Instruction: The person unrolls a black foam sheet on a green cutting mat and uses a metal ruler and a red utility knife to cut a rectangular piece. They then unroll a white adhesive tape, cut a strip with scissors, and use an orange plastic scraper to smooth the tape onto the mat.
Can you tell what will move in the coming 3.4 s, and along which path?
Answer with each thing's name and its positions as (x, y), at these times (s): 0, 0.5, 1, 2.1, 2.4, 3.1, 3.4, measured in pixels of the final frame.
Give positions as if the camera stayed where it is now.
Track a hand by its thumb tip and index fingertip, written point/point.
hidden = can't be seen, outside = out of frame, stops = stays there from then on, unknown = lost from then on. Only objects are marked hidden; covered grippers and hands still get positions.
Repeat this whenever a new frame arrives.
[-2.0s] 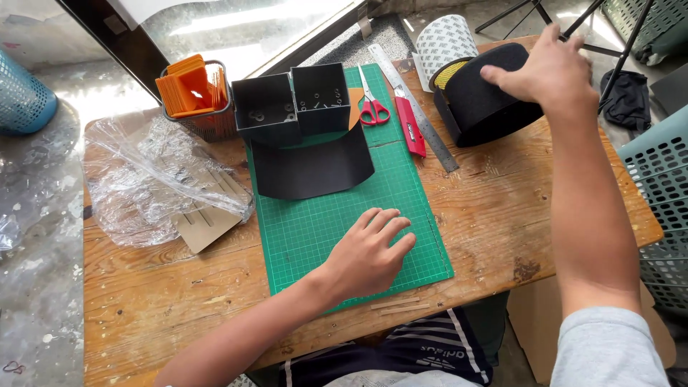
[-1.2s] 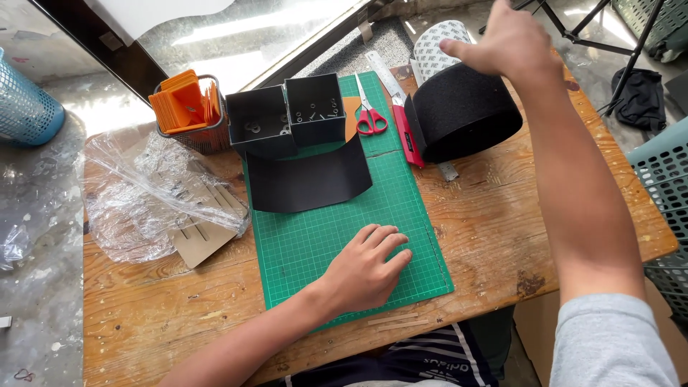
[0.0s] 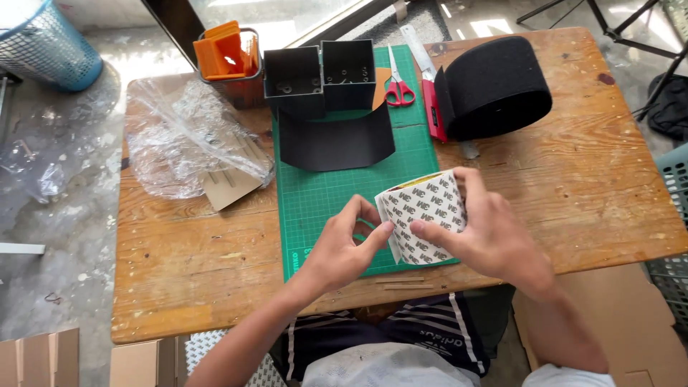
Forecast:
white 3M adhesive tape roll: (424, 217) (426, 218) (479, 201) (512, 194) (525, 194) stops
left hand: (388, 225)/(378, 223) (368, 233)/(368, 245) (338, 228)/(335, 239) (289, 231)/(258, 230) (295, 237)/(287, 222) (314, 249)/(301, 229) (306, 251)/(299, 220)
right hand: (413, 227)/(449, 176) (437, 211)/(457, 179) (509, 216)/(528, 190) (492, 207)/(535, 179) (502, 206)/(544, 179) (507, 205)/(554, 180) (506, 210)/(553, 183)

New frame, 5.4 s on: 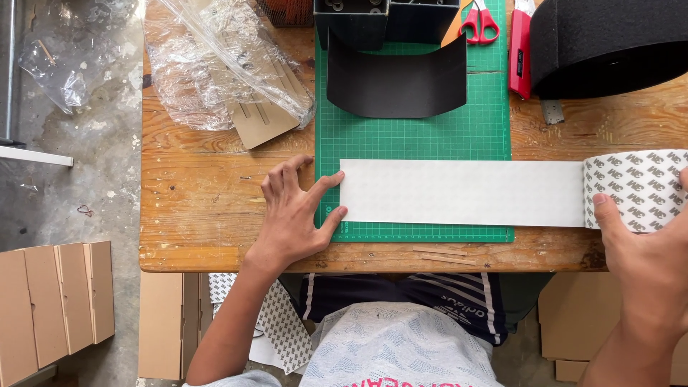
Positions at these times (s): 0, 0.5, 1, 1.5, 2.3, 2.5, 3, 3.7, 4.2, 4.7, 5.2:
white 3M adhesive tape roll: (636, 190) (637, 193) (652, 188) (677, 181) (675, 182) (667, 184) (662, 185) (675, 181) (682, 181) (672, 177) (668, 184)

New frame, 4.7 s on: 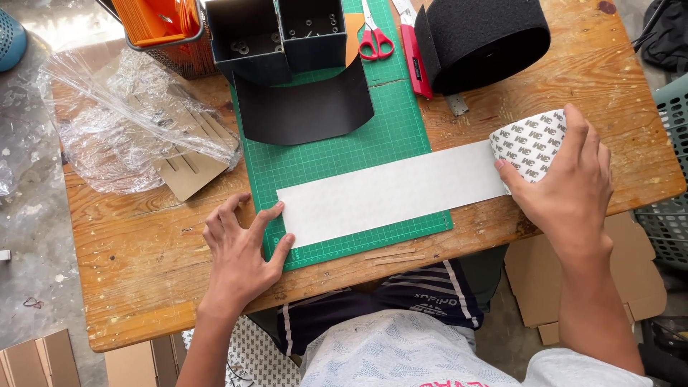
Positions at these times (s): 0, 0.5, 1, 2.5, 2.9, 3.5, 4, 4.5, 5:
red-handled scissors: (373, 34) (373, 34) (369, 20) (475, 262) (478, 265) (477, 261) (478, 261) (482, 259) (462, 266)
right hand: (502, 163)/(570, 106) (414, 113)/(421, 108) (376, 43)/(375, 38) (487, 283)/(471, 292) (477, 281)/(483, 298) (473, 274)/(485, 300) (475, 274)/(486, 300) (482, 267)/(491, 293) (455, 288)/(475, 292)

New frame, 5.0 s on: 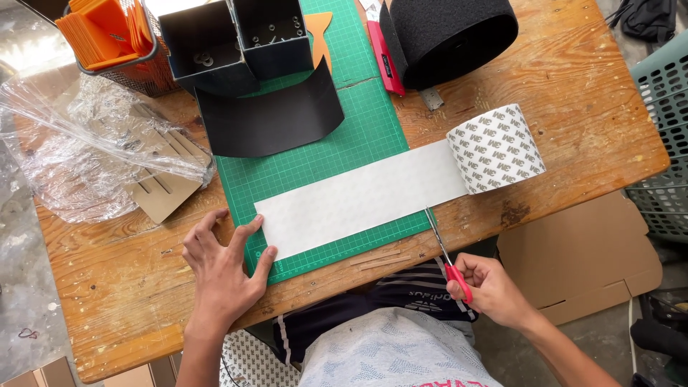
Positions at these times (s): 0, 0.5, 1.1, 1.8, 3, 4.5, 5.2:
white 3M adhesive tape roll: (497, 148) (497, 148) (497, 148) (497, 148) (482, 157) (500, 145) (512, 140)
red-handled scissors: (448, 262) (447, 261) (471, 280) (342, 37) stops
left hand: (274, 252)/(262, 225) (273, 252)/(262, 226) (273, 252)/(262, 225) (273, 251)/(260, 224) (207, 264)/(190, 217) (310, 223)/(298, 206) (283, 261)/(270, 267)
right hand: (444, 284)/(463, 288) (441, 284)/(457, 286) (472, 305)/(490, 301) (339, 59)/(359, 50) (455, 169)/(518, 102) (502, 146)/(533, 104) (533, 132)/(549, 93)

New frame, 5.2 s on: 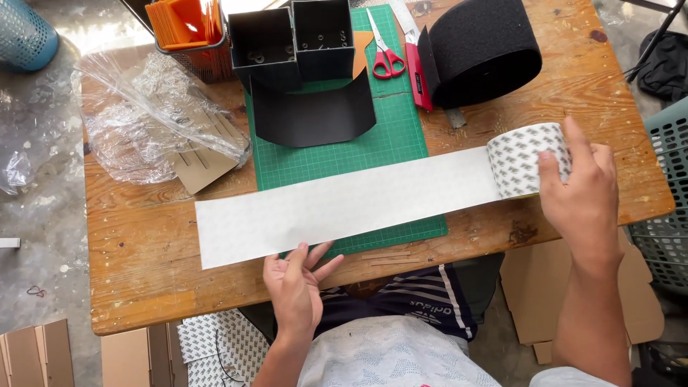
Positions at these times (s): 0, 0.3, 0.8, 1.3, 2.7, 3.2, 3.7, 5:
white 3M adhesive tape roll: (528, 160) (528, 156) (548, 155) (556, 154) (554, 154) (534, 162) (527, 160) (539, 157)
left hand: (302, 244)/(289, 249) (277, 255)/(261, 259) (237, 262)/(220, 275) (221, 263)/(204, 274) (195, 260)/(183, 280) (246, 255)/(237, 204) (289, 238)/(283, 195) (283, 225)/(280, 229)
right hand: (548, 155)/(566, 123) (510, 158)/(568, 131) (563, 145)/(583, 132) (558, 152)/(594, 123) (530, 157)/(591, 123) (357, 195)/(359, 201) (357, 165)/(349, 167) (426, 175)/(437, 152)

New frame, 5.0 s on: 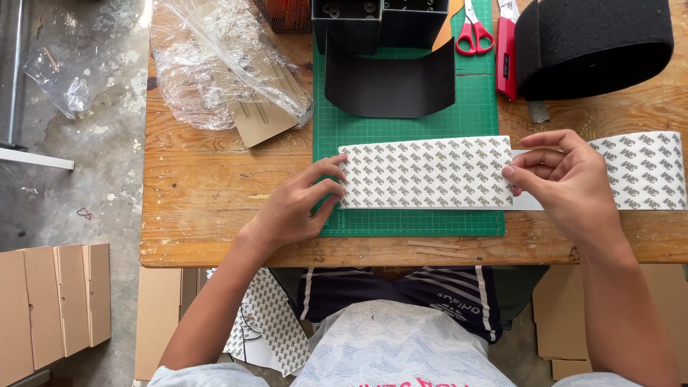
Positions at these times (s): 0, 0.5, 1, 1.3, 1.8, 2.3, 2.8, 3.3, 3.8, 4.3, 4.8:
left hand: (340, 196)/(337, 200) (345, 199)/(340, 195) (344, 201)/(340, 197) (344, 201)/(339, 197) (343, 202)/(339, 192) (342, 201)/(348, 202) (341, 204)/(349, 206) stops
right hand: (506, 171)/(523, 147) (510, 171)/(530, 146) (510, 172)/(528, 148) (511, 172)/(526, 149) (507, 179)/(524, 153) (507, 182)/(524, 156) (501, 181)/(521, 158) (497, 188)/(526, 155) (494, 188)/(531, 151) stops

